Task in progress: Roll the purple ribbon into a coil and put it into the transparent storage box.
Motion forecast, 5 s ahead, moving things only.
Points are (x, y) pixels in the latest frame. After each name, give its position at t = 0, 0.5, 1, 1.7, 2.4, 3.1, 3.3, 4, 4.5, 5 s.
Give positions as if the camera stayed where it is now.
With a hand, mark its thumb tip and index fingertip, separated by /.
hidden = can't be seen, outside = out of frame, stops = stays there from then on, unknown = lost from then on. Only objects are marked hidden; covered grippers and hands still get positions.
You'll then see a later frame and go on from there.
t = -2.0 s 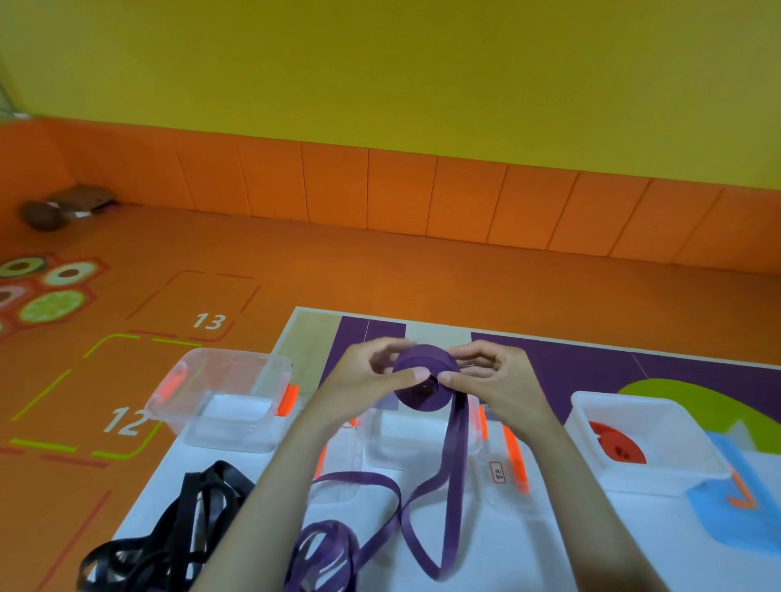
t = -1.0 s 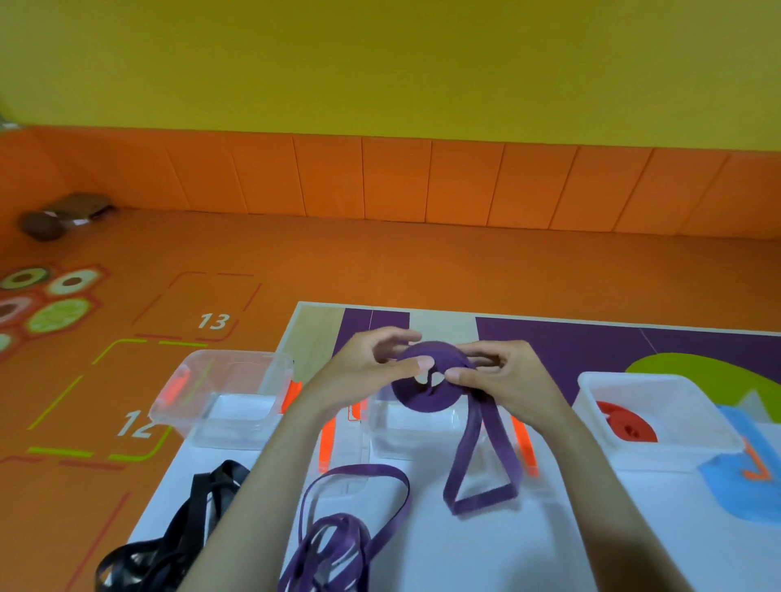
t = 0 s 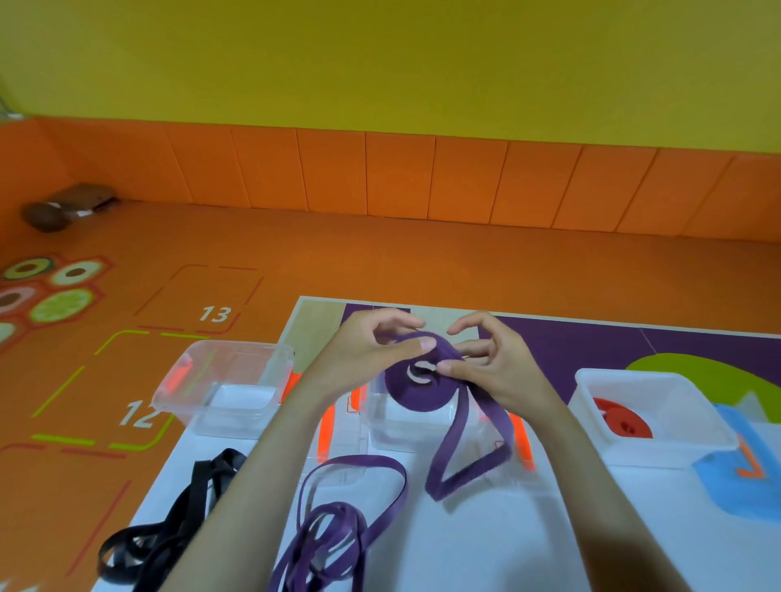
purple ribbon: (423, 372) (426, 378) (422, 385) (404, 388) (367, 341) (368, 348) (393, 356) (416, 355) (418, 373) (420, 390)
left hand: (430, 342)/(425, 328) (423, 350)/(420, 343) (421, 363)/(416, 363) (419, 356)/(418, 360) (368, 307)/(373, 309) (372, 316)/(376, 315) (402, 336)/(407, 331) (413, 332)/(416, 322) (412, 374)/(408, 354) (413, 373)/(415, 356)
right hand: (439, 364)/(451, 335) (443, 369)/(459, 358) (444, 366)/(438, 343) (421, 370)/(435, 361) (422, 451)/(427, 441) (459, 448)/(462, 441) (446, 404)/(459, 373) (435, 361)/(436, 346) (432, 379)/(434, 371) (426, 392)/(428, 381)

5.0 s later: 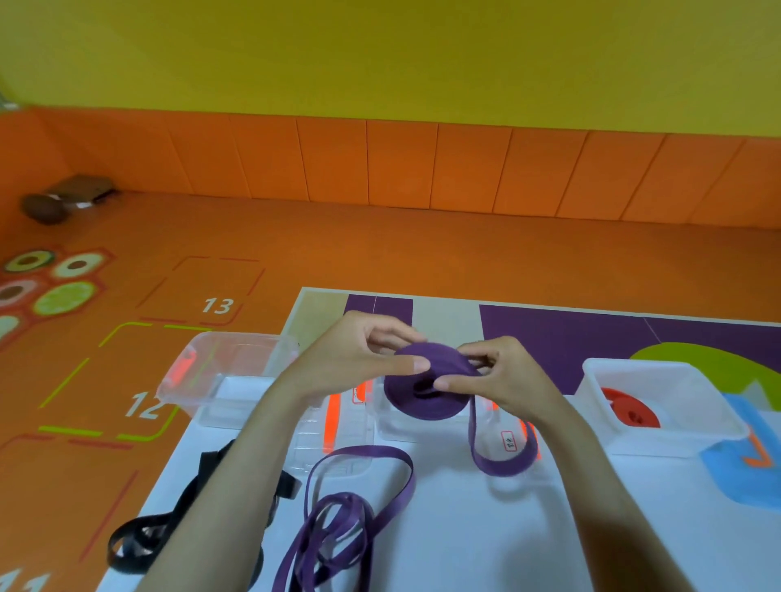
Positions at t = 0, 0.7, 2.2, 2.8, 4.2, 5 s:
purple ribbon: (430, 381) (423, 391) (422, 387) (419, 391) (424, 376) (420, 404)
left hand: (422, 364)/(424, 346) (418, 387)/(421, 372) (427, 367)/(424, 355) (415, 357)/(412, 356) (413, 372)/(397, 362) (411, 401)/(396, 397)
right hand: (436, 383)/(438, 372) (433, 384)/(430, 367) (448, 370)/(456, 356) (451, 371)/(446, 349) (436, 374)/(439, 366) (434, 398)/(435, 394)

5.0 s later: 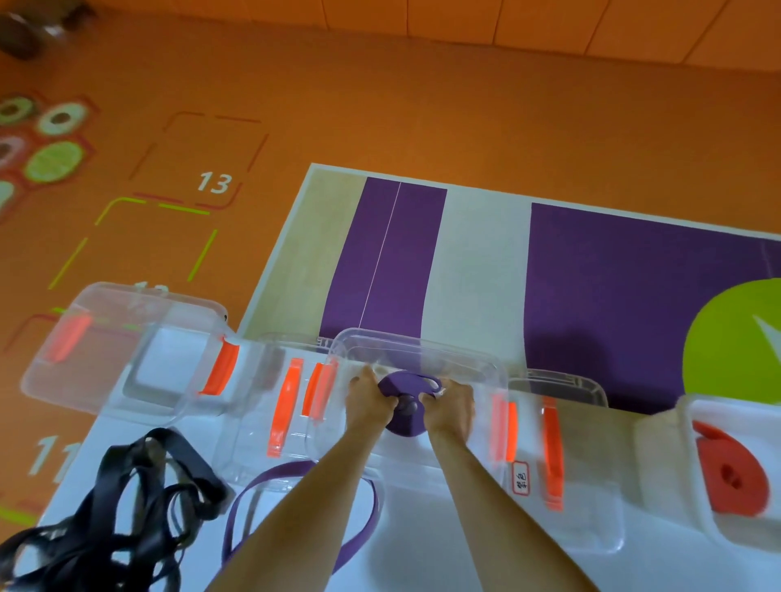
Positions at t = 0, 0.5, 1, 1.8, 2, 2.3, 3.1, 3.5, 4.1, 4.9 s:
purple ribbon: (406, 402) (397, 415) stops
purple ribbon: (354, 537) (354, 537) (354, 537) outside outside outside outside outside outside outside
left hand: (393, 399)/(375, 385) (317, 446)/(321, 431) (181, 568)/(189, 567) outside outside outside unknown
right hand: (425, 398)/(429, 391) (422, 449)/(413, 432) (331, 542)/(371, 543) outside outside outside outside outside unknown

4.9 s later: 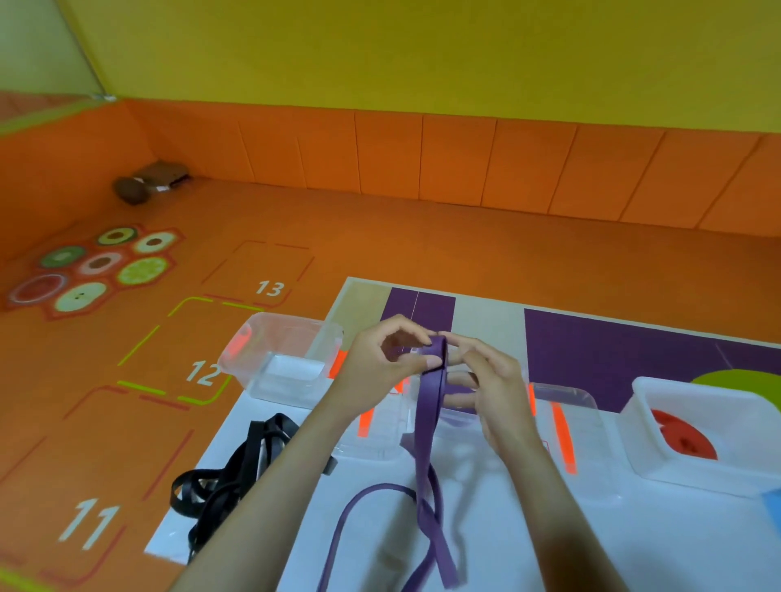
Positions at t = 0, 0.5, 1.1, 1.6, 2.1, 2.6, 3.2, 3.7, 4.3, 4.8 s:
purple ribbon: (426, 421) (440, 395) (456, 408) (463, 401) (485, 383) (477, 359) (469, 363) (455, 361) (467, 368) (460, 378)
left hand: (435, 359)/(428, 337) (441, 362)/(439, 339) (454, 378)/(457, 345) (464, 369)/(464, 350) (474, 367)/(466, 346) (468, 353)/(449, 339) (452, 356)/(464, 339) (451, 361)/(435, 349) (465, 383)/(468, 333) (468, 389)/(460, 359)
right hand: (463, 352)/(442, 339) (453, 349)/(440, 348) (461, 354)/(438, 354) (470, 353)/(447, 351) (486, 355)/(474, 349) (476, 344)/(474, 339) (470, 352)/(476, 352) (465, 344)/(459, 336) (475, 354)/(476, 352) (472, 368)/(468, 352)

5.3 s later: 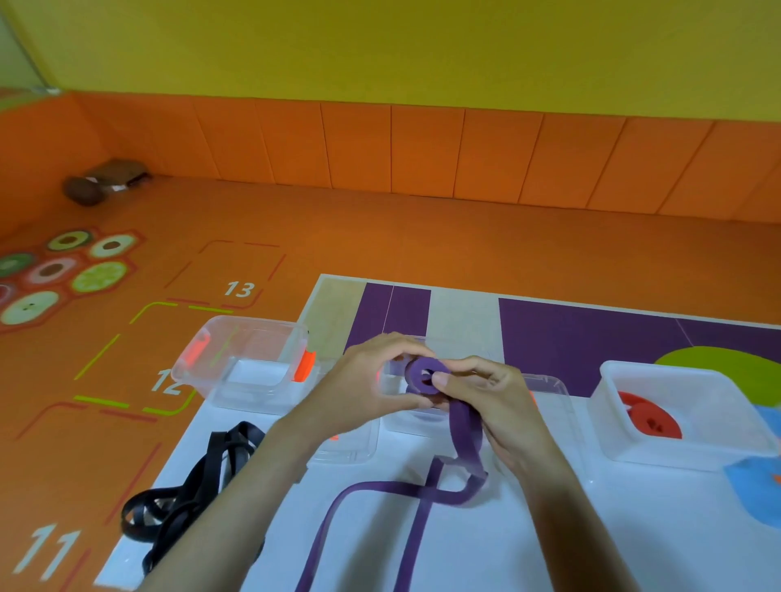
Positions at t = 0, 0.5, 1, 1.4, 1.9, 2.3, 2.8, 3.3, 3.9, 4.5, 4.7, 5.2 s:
purple ribbon: (427, 377) (426, 359) (418, 356) (423, 314) (421, 327) (426, 283) (422, 226) (421, 201) (410, 240) (415, 239) (417, 194) (415, 273)
left hand: (434, 399)/(433, 358) (433, 376)/(423, 332) (426, 363)/(414, 325) (424, 332)/(425, 282) (424, 360)/(418, 301) (447, 319)/(422, 259) (444, 251)/(412, 191) (425, 230)/(404, 175) (429, 267)/(425, 203) (422, 277)/(418, 198) (427, 228)/(407, 148) (411, 255)/(385, 243)
right hand: (433, 377)/(434, 368) (427, 353)/(437, 354) (430, 349)/(428, 345) (437, 303)/(435, 300) (425, 311)/(434, 311) (434, 278)/(444, 279) (447, 235)/(433, 210) (444, 209)/(438, 202) (432, 236)/(431, 214) (440, 227)/(426, 218) (446, 201)/(435, 174) (439, 269)/(439, 252)

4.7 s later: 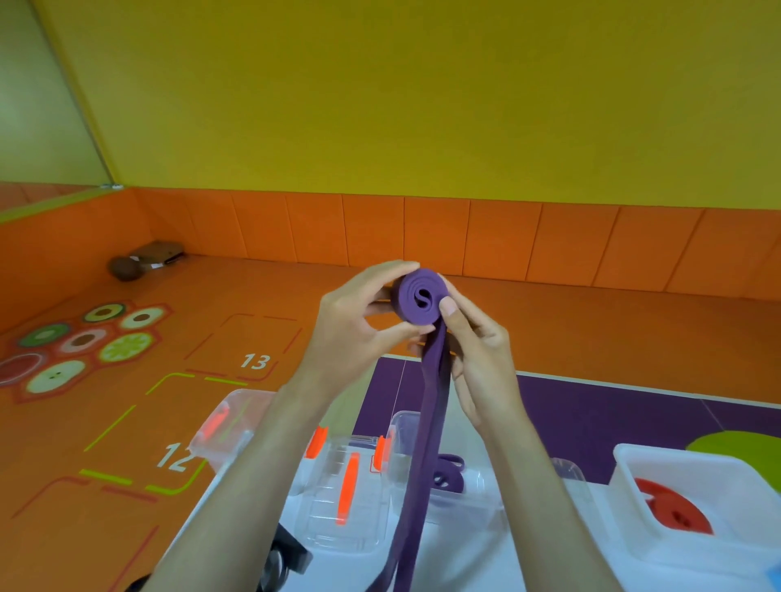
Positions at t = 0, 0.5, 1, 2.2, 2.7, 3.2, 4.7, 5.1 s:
purple ribbon: (420, 298) (419, 360) (418, 410) (416, 407) (415, 413) (423, 425) (413, 449) (411, 462)
left hand: (428, 324)/(412, 265) (415, 345)/(394, 335) (417, 408)/(419, 399) (408, 394)/(407, 383) (410, 404)/(407, 391) (420, 419)/(415, 412) (408, 436)/(408, 427) (403, 434)/(402, 421)
right hand: (443, 304)/(434, 281) (439, 357)/(439, 342) (434, 413)/(426, 381) (427, 402)/(429, 381) (431, 412)/(434, 387) (434, 424)/(432, 397) (421, 444)/(422, 423) (419, 452)/(421, 429)

